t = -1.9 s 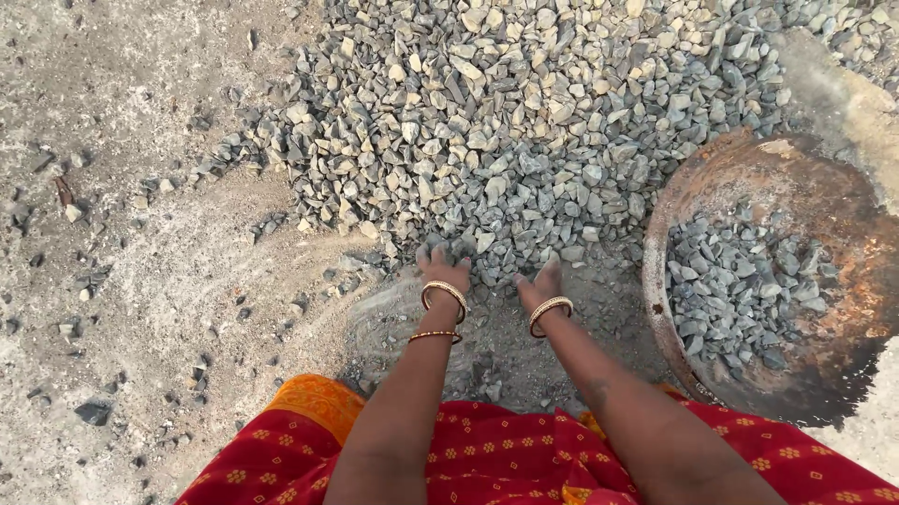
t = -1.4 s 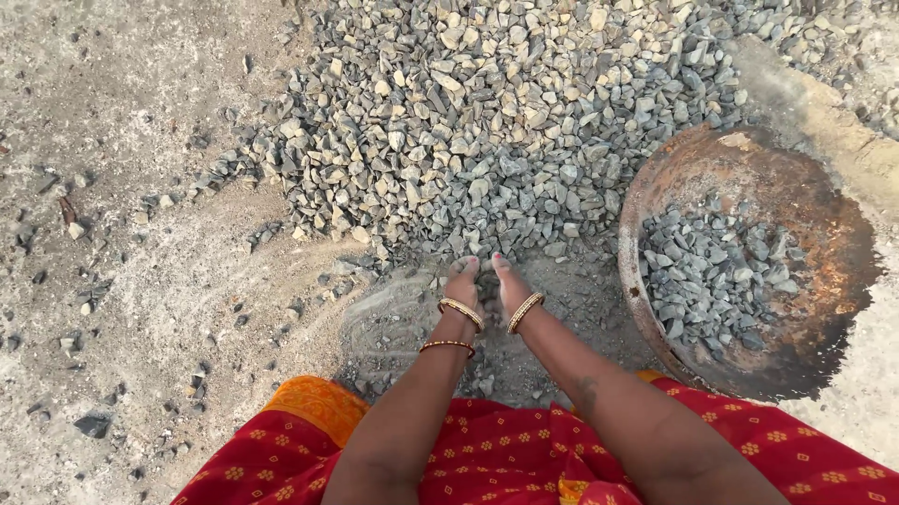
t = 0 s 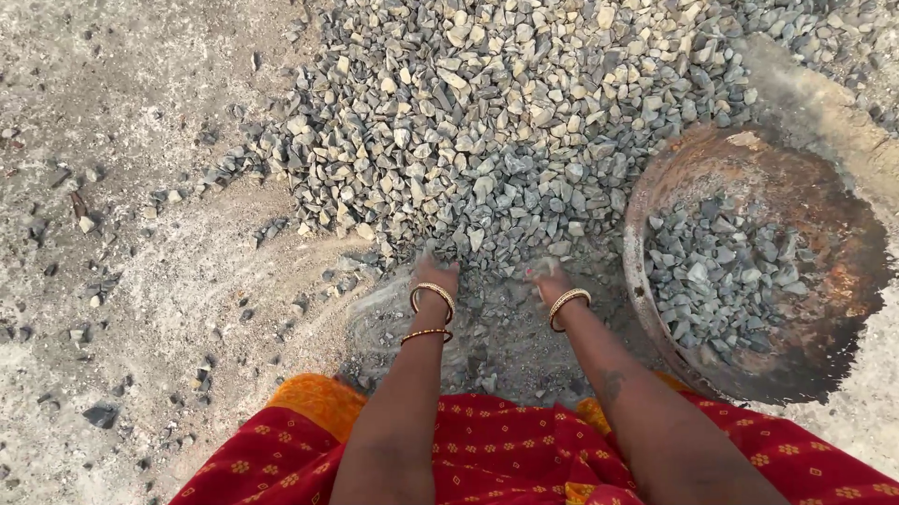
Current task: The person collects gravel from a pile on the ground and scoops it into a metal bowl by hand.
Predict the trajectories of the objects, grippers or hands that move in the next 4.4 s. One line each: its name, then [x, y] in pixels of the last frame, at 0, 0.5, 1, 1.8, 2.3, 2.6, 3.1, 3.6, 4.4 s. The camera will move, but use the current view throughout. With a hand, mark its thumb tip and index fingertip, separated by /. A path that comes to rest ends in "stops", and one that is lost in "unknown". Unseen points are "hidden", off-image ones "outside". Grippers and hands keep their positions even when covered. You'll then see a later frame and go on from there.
handful of grey gravel: hidden [504, 271] [559, 282] hidden hidden hidden hidden hidden hidden
handful of grey gravel: hidden hidden hidden hidden [480, 324] [485, 297] [488, 296] [517, 282] hidden
left hand: [455, 264]/[428, 249] [496, 254]/[486, 252] [562, 250]/[568, 245] [478, 281]/[462, 277] [473, 354]/[452, 312] [485, 313]/[459, 279] [480, 313]/[455, 274] [505, 260]/[507, 257] [598, 238]/[598, 233]
right hand: [531, 275]/[539, 260] [513, 263]/[516, 265] [570, 254]/[551, 249] [605, 267]/[601, 253] [496, 360]/[509, 325] [491, 307]/[500, 286] [491, 313]/[527, 281] [532, 261]/[521, 254] [732, 220]/[739, 204]

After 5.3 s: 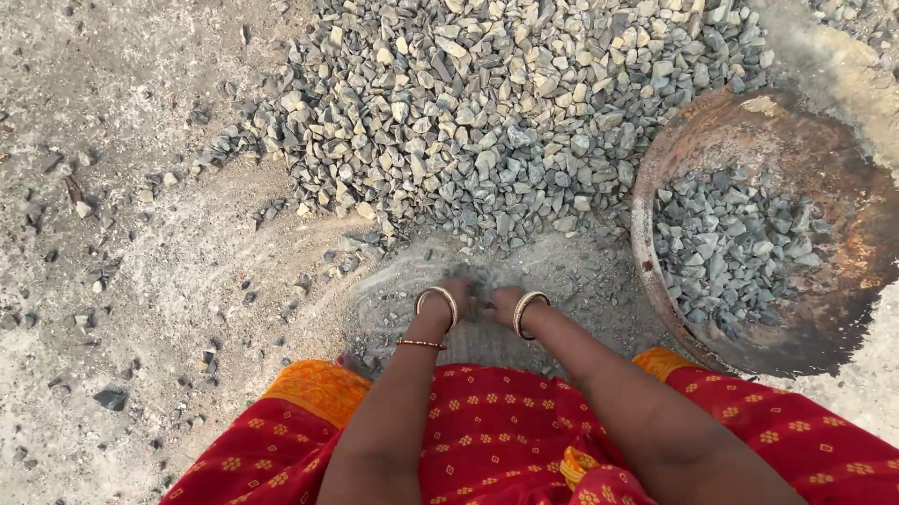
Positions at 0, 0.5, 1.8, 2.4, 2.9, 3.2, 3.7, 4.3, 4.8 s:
handful of grey gravel: hidden [499, 245] [767, 209] hidden hidden hidden hidden hidden hidden
handful of grey gravel: hidden hidden hidden hidden hidden [521, 256] [532, 253] [834, 192] hidden
left hand: [475, 304]/[466, 292] [463, 249]/[442, 233] [775, 179]/[784, 175] [449, 231]/[449, 228] [474, 223]/[464, 215] [504, 245]/[478, 236] [523, 231]/[531, 232] [849, 120]/[845, 101] [450, 178]/[449, 176]
right hand: [482, 318]/[487, 306] [534, 248]/[559, 226] [761, 214]/[775, 178] [565, 237]/[562, 227] [564, 244]/[596, 224] [522, 273]/[543, 253] [548, 231]/[532, 233] outside [588, 173]/[590, 162]

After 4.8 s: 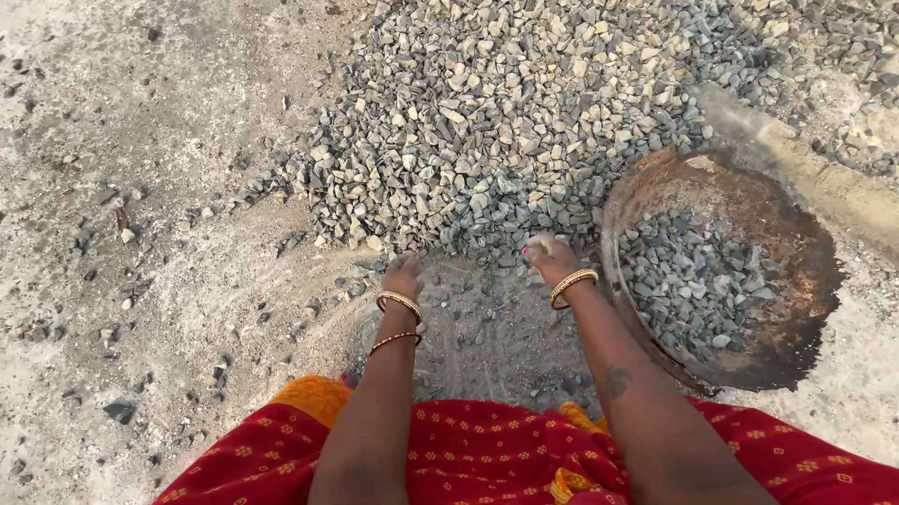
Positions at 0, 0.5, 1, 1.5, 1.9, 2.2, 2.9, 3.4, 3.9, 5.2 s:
handful of grey gravel: hidden hidden hidden [459, 294] [469, 312] [491, 290] [635, 283] hidden hidden hidden
left hand: [413, 255]/[414, 254] [468, 258]/[463, 225] [452, 258]/[457, 219] [450, 322]/[450, 291] [459, 325]/[454, 302] [480, 303]/[478, 277] [620, 287]/[615, 261] [405, 333]/[395, 325] [437, 337]/[424, 299] [469, 318]/[458, 296]
right hand: [525, 251]/[529, 242] [473, 262]/[475, 225] [465, 276]/[466, 219] [482, 315]/[470, 274] [474, 329]/[479, 301] [496, 308]/[498, 283] [665, 274]/[672, 248] [495, 361]/[517, 323] [477, 344]/[501, 301] [468, 330]/[477, 303]

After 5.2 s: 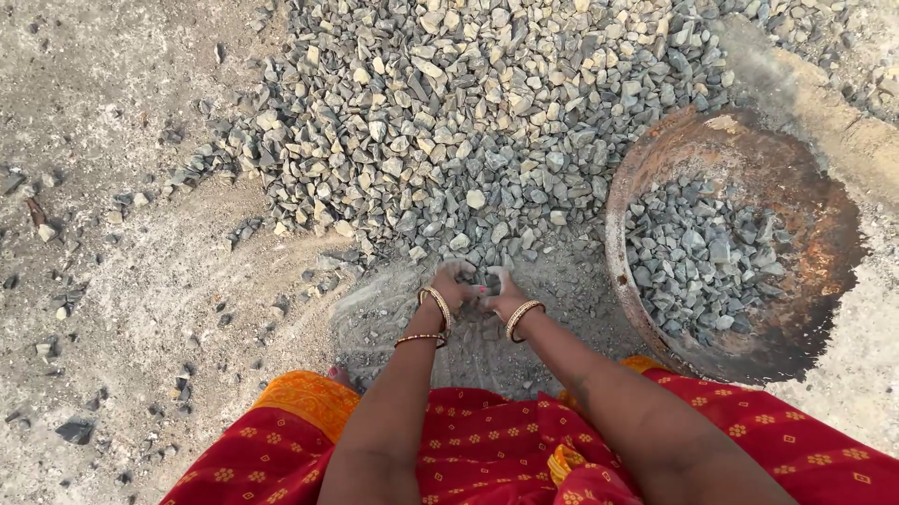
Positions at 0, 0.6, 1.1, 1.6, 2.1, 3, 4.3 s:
handful of grey gravel: [480, 281] [546, 228] [658, 242] hidden hidden hidden hidden
left hand: [483, 292]/[468, 266] [548, 234]/[543, 213] [639, 242]/[627, 225] [438, 322]/[419, 299] [469, 314]/[459, 293] [635, 342]/[627, 301] [553, 252]/[550, 244]
right hand: [483, 305]/[490, 273] [544, 257]/[546, 219] [689, 256]/[692, 225] [506, 341]/[519, 308] [474, 320]/[485, 301] [727, 340]/[734, 322] [790, 376]/[759, 353]

